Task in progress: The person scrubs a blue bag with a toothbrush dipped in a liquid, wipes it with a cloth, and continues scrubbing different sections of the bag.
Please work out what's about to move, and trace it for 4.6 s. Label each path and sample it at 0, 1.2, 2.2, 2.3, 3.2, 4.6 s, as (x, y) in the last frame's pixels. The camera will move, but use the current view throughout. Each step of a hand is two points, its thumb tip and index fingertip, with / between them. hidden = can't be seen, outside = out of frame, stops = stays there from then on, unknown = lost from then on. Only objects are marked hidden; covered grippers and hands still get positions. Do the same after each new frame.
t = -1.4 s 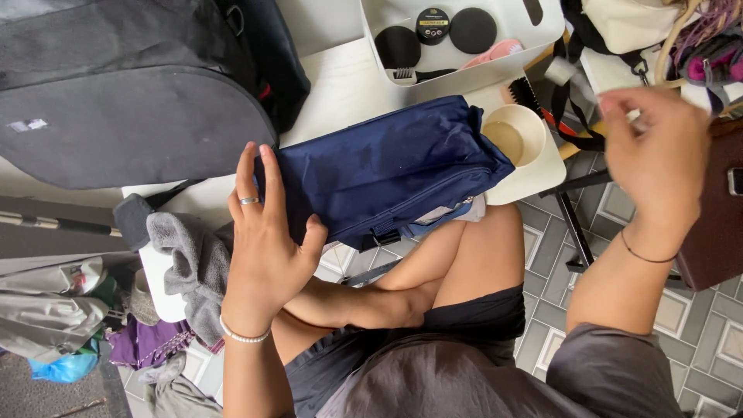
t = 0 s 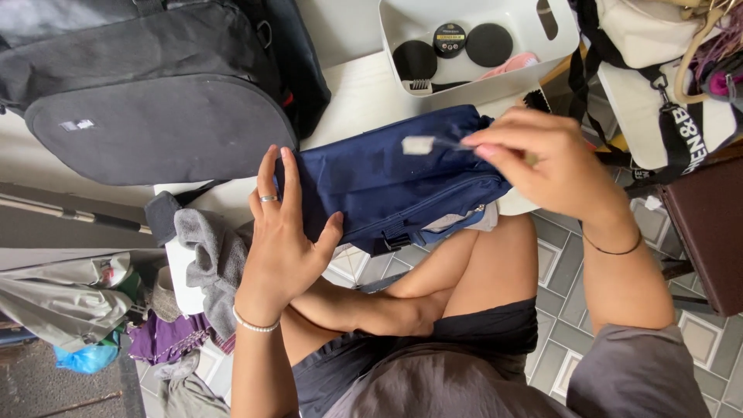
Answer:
clear toothbrush: (467, 146) (405, 156) (454, 157) (434, 160) (374, 169) (372, 155)
right hand: (485, 140)/(468, 134) (418, 146)/(420, 158) (467, 147)/(454, 147) (447, 153)/(435, 157) (387, 163)/(380, 165) (390, 153)/(381, 160)

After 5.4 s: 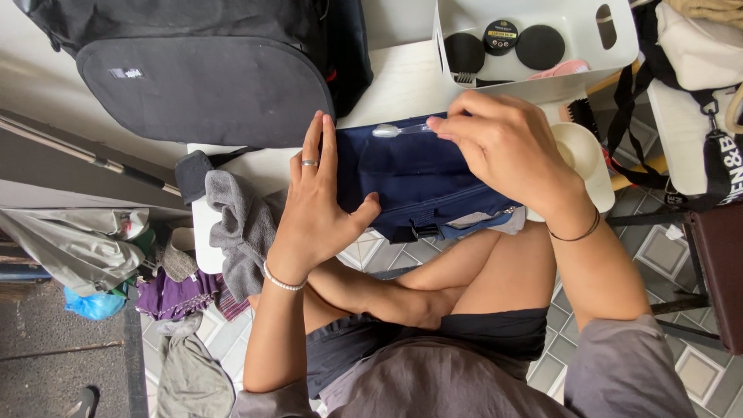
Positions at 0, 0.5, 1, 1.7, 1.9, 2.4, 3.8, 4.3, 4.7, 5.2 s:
clear toothbrush: (428, 127) (477, 118) (445, 123) (490, 143) (512, 133) (489, 126) (473, 179) (475, 188) (455, 174) (429, 194)
left hand: (374, 200)/(328, 118) (375, 201)/(329, 119) (377, 202)/(329, 121) (375, 203)/(330, 121) (375, 202)/(332, 121) (376, 202)/(330, 120) (374, 205)/(323, 124) (371, 206)/(323, 124) (365, 204)/(321, 125) (345, 184)/(320, 123)
right hand: (453, 119)/(438, 126) (485, 119)/(478, 125) (458, 122)/(451, 124) (515, 137)/(498, 140) (541, 130)/(522, 133) (513, 122)/(502, 117) (506, 170)/(488, 177) (501, 177)/(495, 189) (479, 169)/(483, 183) (449, 178)/(439, 187)

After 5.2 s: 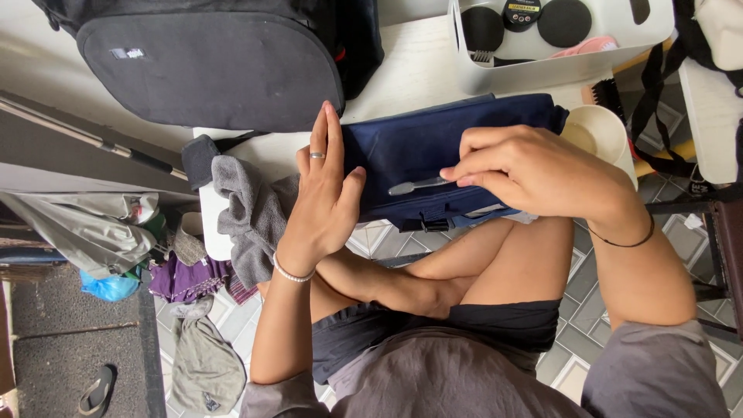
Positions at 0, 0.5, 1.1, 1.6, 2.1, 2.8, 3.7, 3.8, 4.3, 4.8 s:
clear toothbrush: (443, 181) (426, 146) (419, 179) (427, 191) (464, 166) (438, 170) (419, 174) (422, 166) (416, 174) (395, 193)
left hand: (355, 169)/(330, 104) (337, 201)/(312, 164) (370, 204)/(325, 173) (341, 214)/(348, 192) (386, 202)/(357, 160) (392, 207)/(335, 143) (394, 217)/(324, 150) (394, 217)/(325, 152) (393, 215)/(321, 147) (393, 215)/(330, 154)
right hand: (466, 165)/(455, 174) (450, 145)/(433, 149) (437, 189)/(423, 192) (445, 189)/(438, 193) (473, 172)/(463, 155) (458, 173)/(444, 170) (442, 163)/(421, 167) (444, 159)/(423, 163) (438, 161)/(417, 169) (419, 180)/(396, 187)

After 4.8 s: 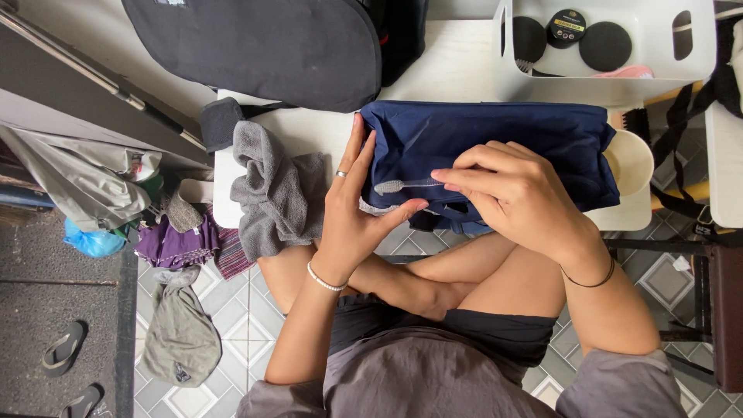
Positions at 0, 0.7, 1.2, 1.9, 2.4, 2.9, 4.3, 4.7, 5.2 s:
clear toothbrush: (432, 183) (448, 171) (448, 165) (480, 165) (692, 171) (628, 180) (498, 171) (477, 177) (447, 187)
left hand: (423, 205)/(374, 134) (422, 205)/(372, 128) (422, 207)/(374, 131) (422, 206)/(380, 131) (420, 204)/(389, 139) (426, 204)/(402, 139) (418, 206)/(376, 133) stops
right hand: (457, 174)/(435, 176) (471, 165)/(451, 162) (471, 170)/(448, 169) (506, 168)/(484, 171) (708, 178)/(696, 174) (637, 174)/(632, 185) (521, 180)/(496, 181) (501, 181)/(476, 185) (481, 179)/(457, 179)

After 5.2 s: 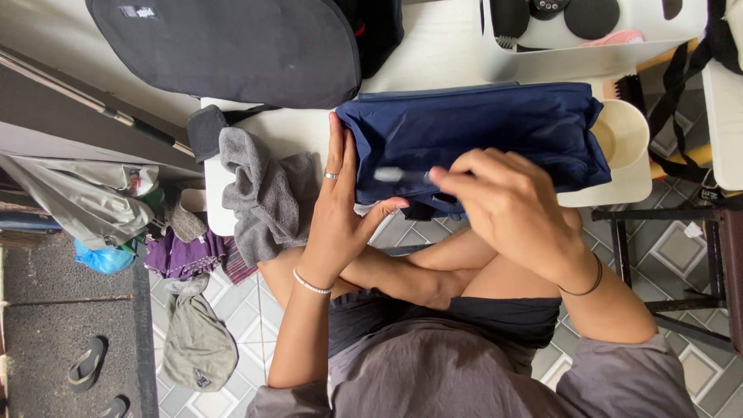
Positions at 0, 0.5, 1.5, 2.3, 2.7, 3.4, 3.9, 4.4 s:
clear toothbrush: (431, 176) (415, 186) (417, 165) (461, 141) (458, 155) (468, 161) (514, 172) (491, 179)
left hand: (406, 204)/(351, 130) (408, 202)/(351, 129) (410, 202)/(354, 131) (408, 198)/(352, 125) (409, 195)/(353, 121) stops
right hand: (465, 166)/(439, 168) (447, 170)/(422, 179) (441, 141)/(423, 153) (492, 131)/(468, 140) (490, 143)/(467, 151) (504, 148)/(482, 154) (537, 173)/(515, 178) (518, 175)/(494, 180)

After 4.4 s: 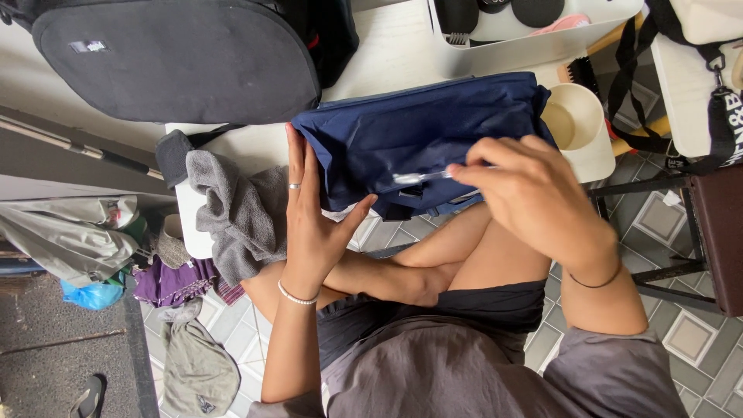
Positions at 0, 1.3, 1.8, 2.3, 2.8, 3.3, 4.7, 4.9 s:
clear toothbrush: (448, 173) (429, 164) (439, 153) (447, 177) (394, 199) (401, 200) (391, 197) (372, 201)
left hand: (372, 193)/(308, 135) (373, 195)/(309, 137) (369, 205)/(305, 135) (362, 198)/(308, 138) (324, 202)/(310, 145) (341, 190)/(315, 149) (350, 188)/(315, 149) (351, 189)/(316, 152)
right hand: (473, 166)/(451, 174) (458, 147)/(442, 158) (455, 145)/(450, 157) (469, 161)/(456, 172) (429, 198)/(411, 196) (427, 199)/(417, 211) (418, 189)/(409, 205) (404, 188)/(394, 205)

